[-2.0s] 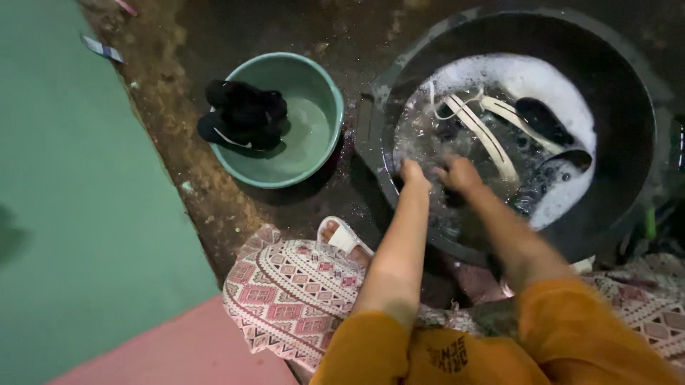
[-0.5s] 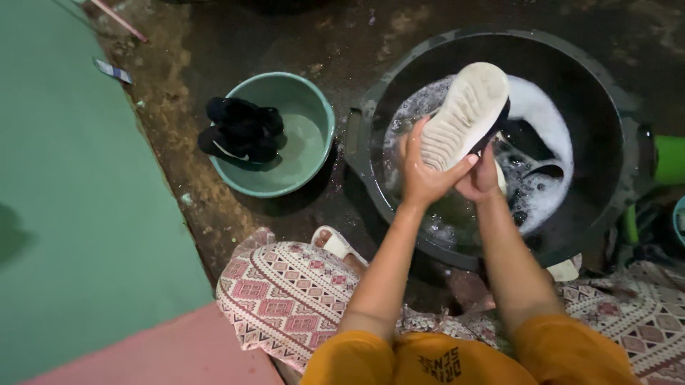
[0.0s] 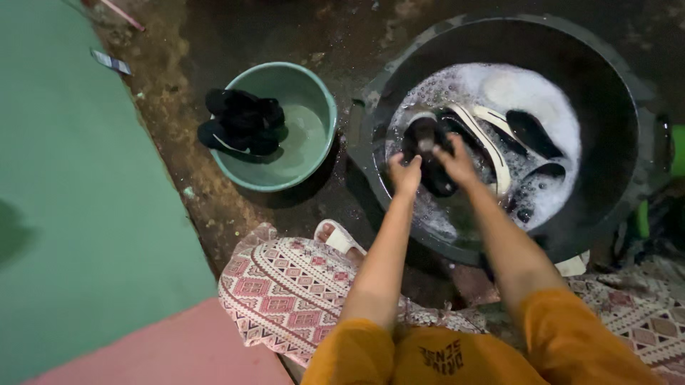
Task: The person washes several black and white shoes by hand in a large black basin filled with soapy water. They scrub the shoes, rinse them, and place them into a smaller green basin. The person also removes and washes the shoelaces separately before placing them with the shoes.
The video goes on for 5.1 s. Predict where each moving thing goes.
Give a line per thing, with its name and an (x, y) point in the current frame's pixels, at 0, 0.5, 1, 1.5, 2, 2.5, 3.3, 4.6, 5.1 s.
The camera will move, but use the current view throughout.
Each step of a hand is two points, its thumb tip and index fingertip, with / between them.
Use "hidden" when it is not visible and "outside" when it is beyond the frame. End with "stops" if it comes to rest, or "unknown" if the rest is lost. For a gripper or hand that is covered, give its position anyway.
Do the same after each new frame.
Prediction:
black sneaker with thick white sole: (430, 155) (450, 173) (447, 142) (433, 132) (433, 164) (462, 134) (478, 146) (436, 170) (437, 185)
left hand: (416, 155)/(401, 154) (414, 153)/(416, 159) (415, 149)/(432, 153) (436, 160)/(453, 163) (395, 154)/(404, 154) (402, 163)/(410, 172) (409, 124)/(441, 120) (412, 125)/(431, 131) (435, 177)/(431, 164)
right hand: (435, 149)/(447, 134) (449, 176)/(456, 164) (451, 151)/(450, 143) (436, 137)/(456, 114) (433, 166)/(421, 151) (479, 129)/(473, 120) (484, 127)/(466, 123) (434, 198)/(435, 197) (431, 209)/(427, 193)

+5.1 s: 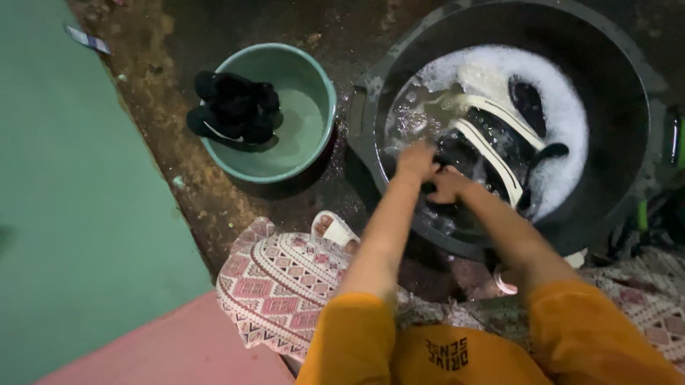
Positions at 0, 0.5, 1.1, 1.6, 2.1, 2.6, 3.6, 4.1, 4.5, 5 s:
black sneaker with thick white sole: (437, 176) (437, 184) (438, 152) (442, 154) (451, 161) (493, 123) (440, 162) (436, 148) (443, 170) (445, 161)
left hand: (435, 169)/(431, 154) (415, 151)/(415, 149) (420, 140)/(417, 141) (418, 139)/(411, 141) (415, 126)/(412, 127) (403, 118)/(403, 110) (409, 126)/(405, 126) (413, 127)/(408, 126) stops
right hand: (431, 201)/(426, 184) (440, 209)/(434, 180) (436, 169)/(431, 158) (428, 192)/(433, 180) (451, 146)/(450, 147) (481, 120)/(474, 112) (441, 186)/(438, 168) (432, 186)/(437, 162) (423, 205)/(425, 184) (433, 184)/(433, 170)

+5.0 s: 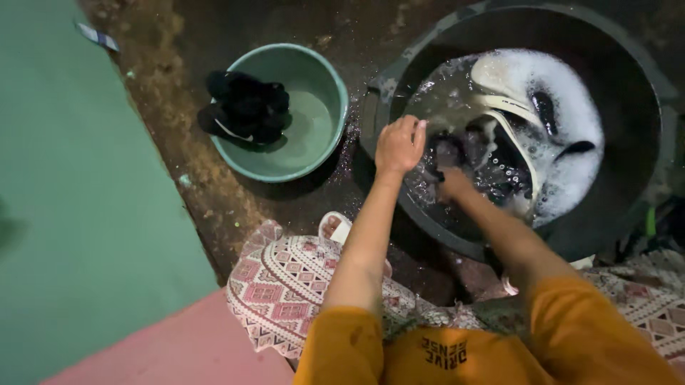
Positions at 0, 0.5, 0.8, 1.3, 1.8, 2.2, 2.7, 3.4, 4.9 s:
black sneaker with thick white sole: (449, 158) (456, 133) (444, 150) (452, 161) (476, 115) (480, 110) (449, 151) (491, 107) (526, 61)
left hand: (422, 120)/(416, 123) (422, 120)/(417, 124) (420, 120)/(417, 124) (422, 125)/(416, 129) (425, 117)/(421, 106) (422, 116)/(446, 113) (397, 154)/(406, 158) (427, 135)/(440, 134) (544, 106)/(487, 54)
right hand: (438, 181)/(438, 167) (463, 131)/(464, 123) (435, 156)/(448, 138) (439, 182)/(447, 166) (480, 130)/(487, 113) (460, 136)/(482, 108) (446, 171)/(447, 169) (475, 124)/(477, 109) (518, 101)/(473, 76)

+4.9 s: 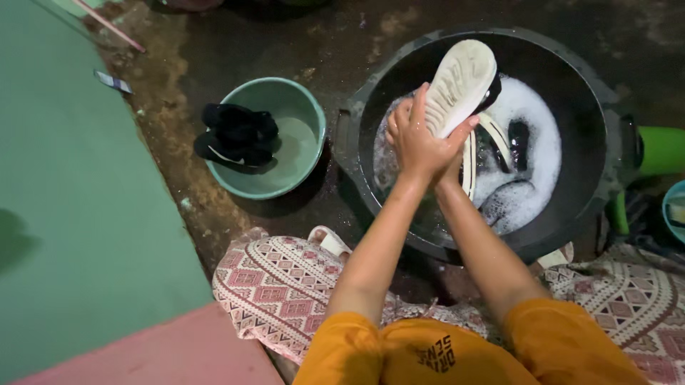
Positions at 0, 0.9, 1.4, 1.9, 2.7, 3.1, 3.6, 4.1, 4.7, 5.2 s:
black sneaker with thick white sole: (460, 91) (308, 121) (238, 167) (259, 180) (264, 180) (267, 177) (319, 119) (437, 113) (422, 111) (261, 147)
left hand: (476, 125)/(426, 87) (286, 106)/(275, 86) (229, 148)/(224, 154) (247, 170)/(238, 174) (243, 178)/(235, 173) (256, 170)/(245, 170) (276, 127)/(283, 127) (406, 114)/(425, 103) (380, 94)/(405, 80) (237, 129)/(243, 141)
right hand: (461, 124)/(425, 106) (349, 131)/(334, 125) (306, 157)/(309, 135) (416, 138)/(418, 133) (473, 155)/(484, 151) (473, 158)/(488, 143) (400, 107)/(397, 103) (434, 115)/(444, 95) (436, 142)/(450, 114) (359, 153)/(365, 140)

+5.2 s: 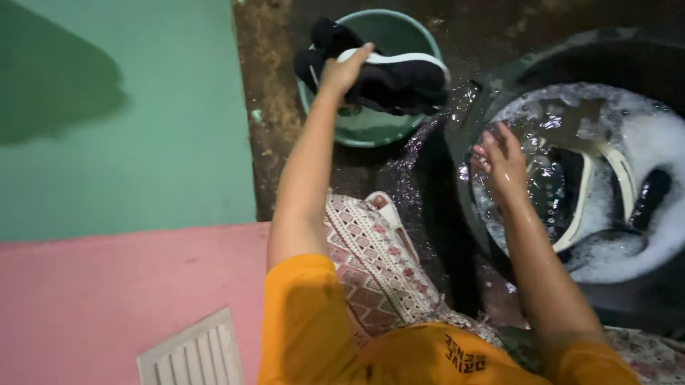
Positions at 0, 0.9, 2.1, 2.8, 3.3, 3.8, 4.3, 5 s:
black sneaker with thick white sole: (394, 82) (344, 106) (379, 92) stops
black sneaker with thick white sole: hidden hidden hidden hidden hidden hidden (645, 184) (538, 134)
black canvas shoe with striped cream sole: (569, 201) (569, 201) (569, 201) (590, 167) (550, 193) (615, 158) (612, 170) hidden
left hand: (367, 46)/(358, 60) (326, 83)/(325, 95) (346, 33)/(335, 32) (560, 193)/(559, 168) (517, 227)/(519, 206) (556, 183)/(559, 154) (535, 203)/(553, 172) (506, 117)/(549, 120)
right hand: (489, 136)/(499, 122) (529, 158)/(541, 148) (605, 178)/(612, 175) (550, 176)/(563, 159) (579, 209)/(617, 202) (570, 166)/(564, 161) (601, 203)/(623, 204) (597, 154)/(610, 145)

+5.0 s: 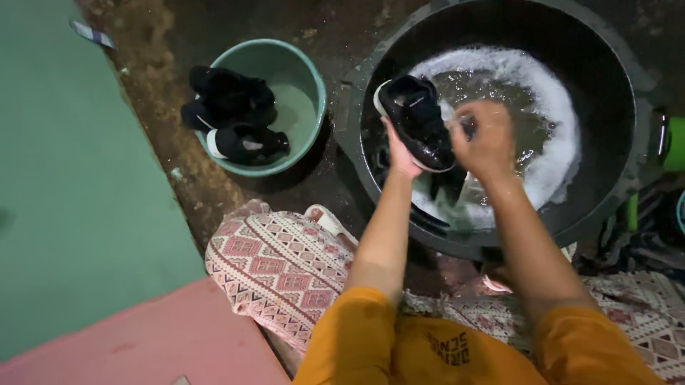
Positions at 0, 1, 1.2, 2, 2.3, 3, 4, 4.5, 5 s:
black sneaker with thick white sole: (415, 123) (455, 149) (499, 112) (511, 136) (491, 130) (474, 176) (495, 139) (482, 166) (490, 165)
left hand: (382, 119)/(420, 107) (426, 126)/(459, 141) (453, 144)/(460, 163) (441, 136)/(442, 139) (445, 152)/(440, 159) (436, 155)/(434, 164) (443, 153)/(449, 165) (447, 155)/(458, 162) (446, 157)/(452, 169)
right hand: (448, 127)/(455, 115) (448, 191)/(462, 169) (481, 161)/(491, 145) (492, 162)/(498, 154) (463, 157)/(474, 146) (442, 170)/(447, 162) (488, 125)/(507, 117) (468, 173)/(480, 165) (459, 168)/(474, 160)

